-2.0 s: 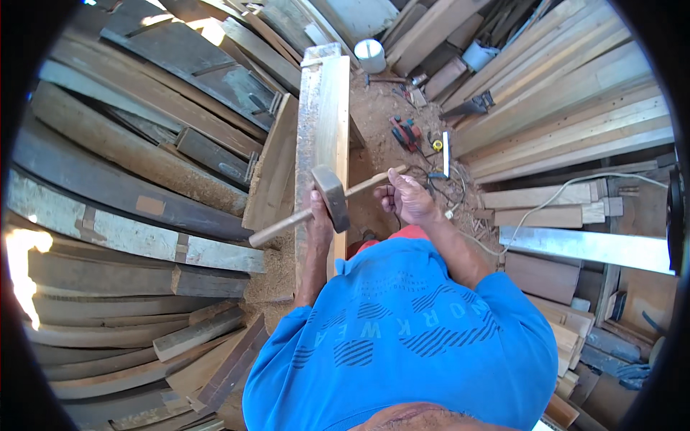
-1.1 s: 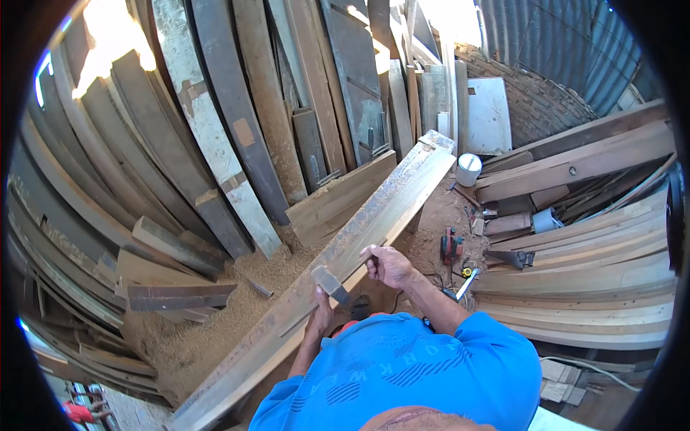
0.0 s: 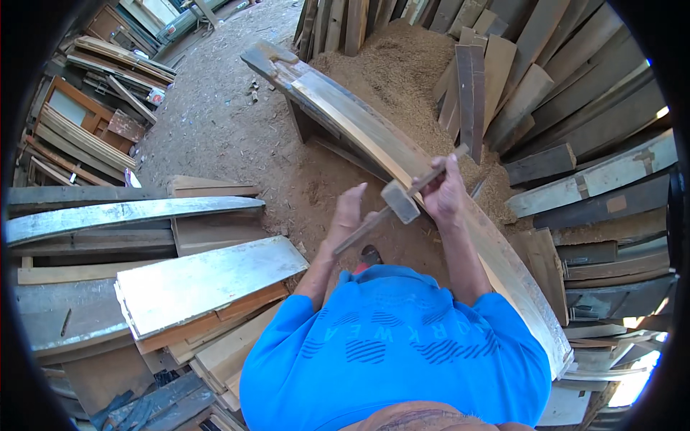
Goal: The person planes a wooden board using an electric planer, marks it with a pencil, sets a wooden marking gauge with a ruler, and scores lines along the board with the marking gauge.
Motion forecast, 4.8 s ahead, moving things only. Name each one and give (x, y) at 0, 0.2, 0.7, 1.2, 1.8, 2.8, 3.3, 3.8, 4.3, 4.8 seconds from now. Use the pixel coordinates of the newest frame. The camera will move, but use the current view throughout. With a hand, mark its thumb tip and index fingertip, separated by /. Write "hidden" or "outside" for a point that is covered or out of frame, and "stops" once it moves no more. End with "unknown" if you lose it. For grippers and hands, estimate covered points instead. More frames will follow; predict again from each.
wooden marking gauge: (400, 201) (358, 189) (307, 175) (259, 133) (228, 104) (288, 64) (283, 68) (274, 105) (271, 131) (291, 135)
left hand: (371, 211)/(366, 189) (314, 194)/(304, 179) (289, 167)/(292, 159) (247, 130)/(266, 122) (220, 80)/(226, 75) (271, 46)/(275, 41) (283, 53)/(288, 54) (281, 84)/(302, 79) (300, 102)/(325, 93) (292, 108)/(321, 99)
right hand: (455, 160)/(439, 166) (401, 134)/(386, 142) (323, 115)/(309, 123) (256, 92)/(250, 99) (227, 79)/(226, 85) (289, 64)/(306, 76) (289, 72)/(296, 74) (275, 99)/(283, 108) (273, 127)/(279, 138) (298, 124)/(300, 134)

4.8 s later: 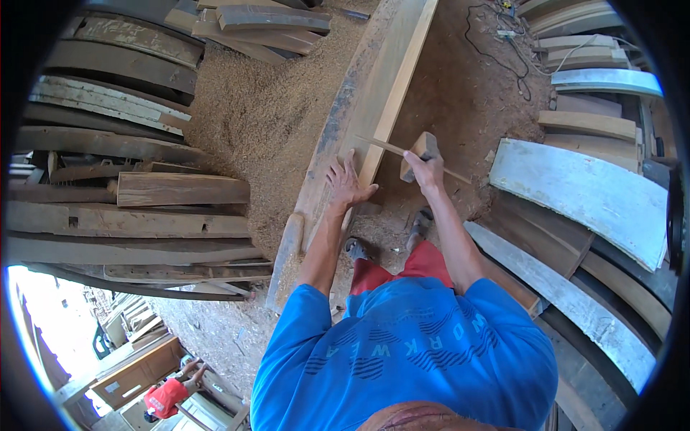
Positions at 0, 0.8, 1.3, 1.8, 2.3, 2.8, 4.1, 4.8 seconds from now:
wooden marking gauge: (419, 157) (388, 183) (388, 175) (392, 167) (395, 162) (403, 133) (422, 66) (423, 52)
left hand: (372, 190)/(345, 151) (348, 183)/(339, 161) (349, 183)/(339, 162) (348, 182)/(338, 161) (346, 184)/(337, 162) (346, 185)/(337, 161) (359, 139)/(349, 138) (353, 146)/(344, 143)
right hand: (403, 153)/(411, 150) (368, 183)/(391, 170) (367, 178)/(389, 167) (371, 169)/(392, 156) (375, 163)/(397, 151) (383, 141)/(403, 129) (402, 71)/(422, 64) (404, 56)/(429, 47)

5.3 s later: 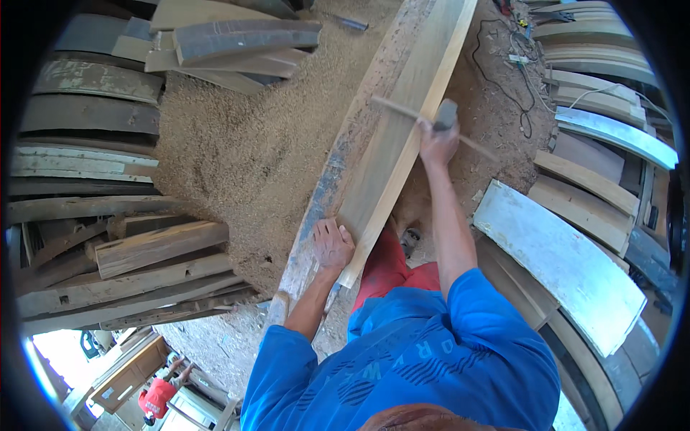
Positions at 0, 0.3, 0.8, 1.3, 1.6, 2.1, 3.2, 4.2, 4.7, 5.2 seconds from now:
wooden marking gauge: (444, 119) (456, 94) (472, 68) (470, 75) (474, 55) (478, 42) (473, 26) outside outside outside
left hand: (342, 229)/(334, 221) (348, 220)/(340, 211) (398, 122)/(389, 118) (395, 126)/(385, 117) (396, 126)/(386, 118) (416, 70)/(409, 67) (426, 40)/(419, 36) (429, 40)/(422, 35) (445, 6)/(439, 3) (456, 17)/outside
right hand: (420, 117)/(451, 108) (432, 97)/(459, 89) (444, 69)/(460, 77) (445, 69)/(459, 78) (452, 51)/(466, 58) (455, 43)/(473, 43) (457, 19)/(477, 19) outside/(483, 1) outside outside

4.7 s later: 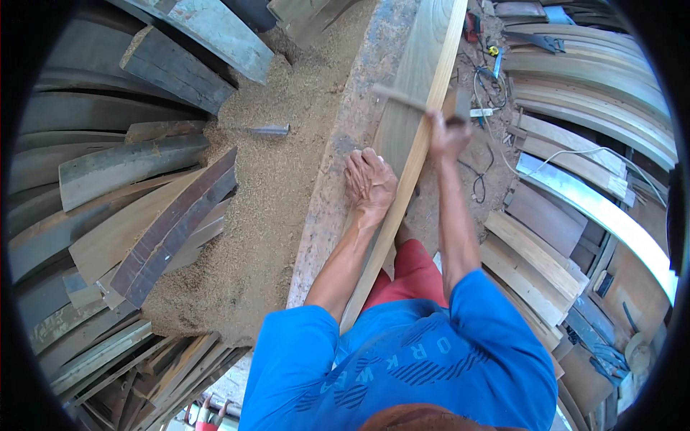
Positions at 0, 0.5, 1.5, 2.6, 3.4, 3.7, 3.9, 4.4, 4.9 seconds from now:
wooden marking gauge: (456, 108) (452, 83) (446, 141) (458, 72) (455, 76) (464, 38) (465, 35) (472, 20) (467, 30)
left hand: (379, 161)/(370, 158) (391, 184)/(364, 153) (406, 209)/(387, 171) (391, 140)/(376, 132) (385, 149)/(369, 136) (386, 150)/(370, 136) (386, 146)/(371, 133) (412, 77)/(400, 72) (415, 48)/(403, 45)
right hand: (424, 110)/(441, 107) (429, 86)/(449, 84) (423, 143)/(436, 136) (436, 77)/(456, 70) (435, 70)/(457, 61) (442, 35)/(460, 36) (442, 34)/(467, 31) (451, 24)/(468, 22) (447, 25)/(466, 25)

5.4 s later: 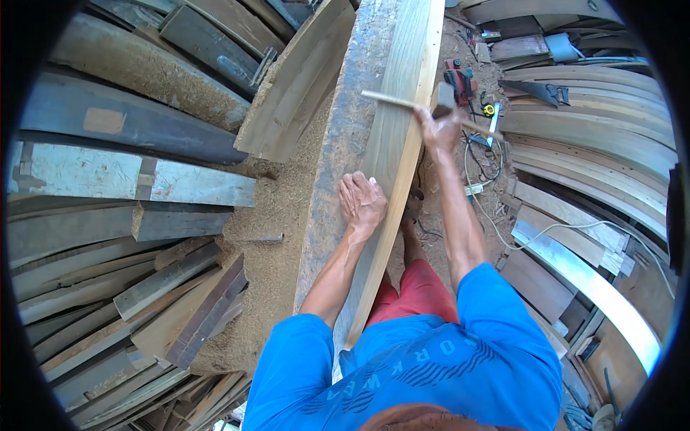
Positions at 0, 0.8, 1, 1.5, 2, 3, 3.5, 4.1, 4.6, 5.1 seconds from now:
wooden marking gauge: (442, 102) (445, 98) (460, 61) (453, 74) (457, 57) outside outside (468, 2) (454, 104) (454, 92)
left hand: (379, 180)/(367, 178) (386, 130)/(376, 129) (393, 120)/(381, 119) (389, 125)/(378, 123) (395, 114)/(383, 112) (411, 51)/(400, 48) (403, 58)/(391, 53) (404, 52)/(391, 47) (409, 106)/(390, 79) (392, 245)/(374, 205)
right hand: (423, 110)/(449, 103) (422, 101)/(447, 89) (433, 63)/(450, 63) (431, 72)/(454, 63) (434, 61)/(456, 55) outside outside outside/(468, 4) (458, 88)/(441, 96) (460, 76)/(445, 76)

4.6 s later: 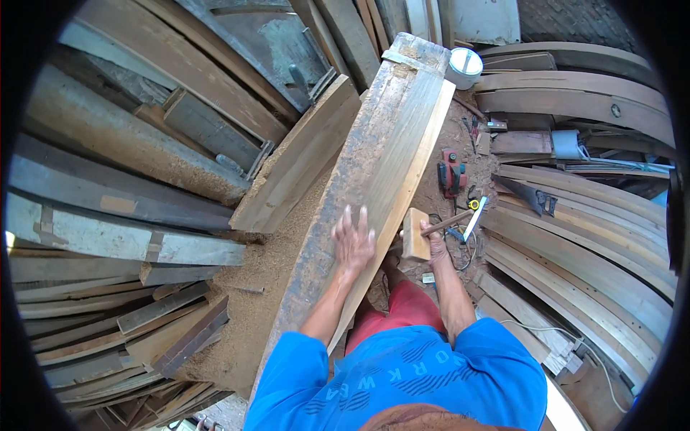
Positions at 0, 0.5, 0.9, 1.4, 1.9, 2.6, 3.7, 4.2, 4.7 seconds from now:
wooden marking gauge: (416, 234) (413, 233) (298, 258) (301, 241) (317, 250) (306, 293) (296, 422) outside outside
long planed wooden board: (368, 237) (368, 237) (309, 306) (292, 339) (302, 344) (305, 398) outside outside outside
left hand: (373, 235)/(360, 210) (341, 333)/(329, 306) (315, 326)/(310, 314) (297, 352)/(292, 350) (289, 356)/(291, 350) (304, 412)/(297, 398) outside outside outside
right hand: (423, 221)/(408, 220) (421, 223)/(411, 214) (290, 264)/(294, 242) (287, 242)/(293, 232) (303, 250)/(310, 240) (289, 297)/(294, 285) (286, 427)/(295, 422) outside outside

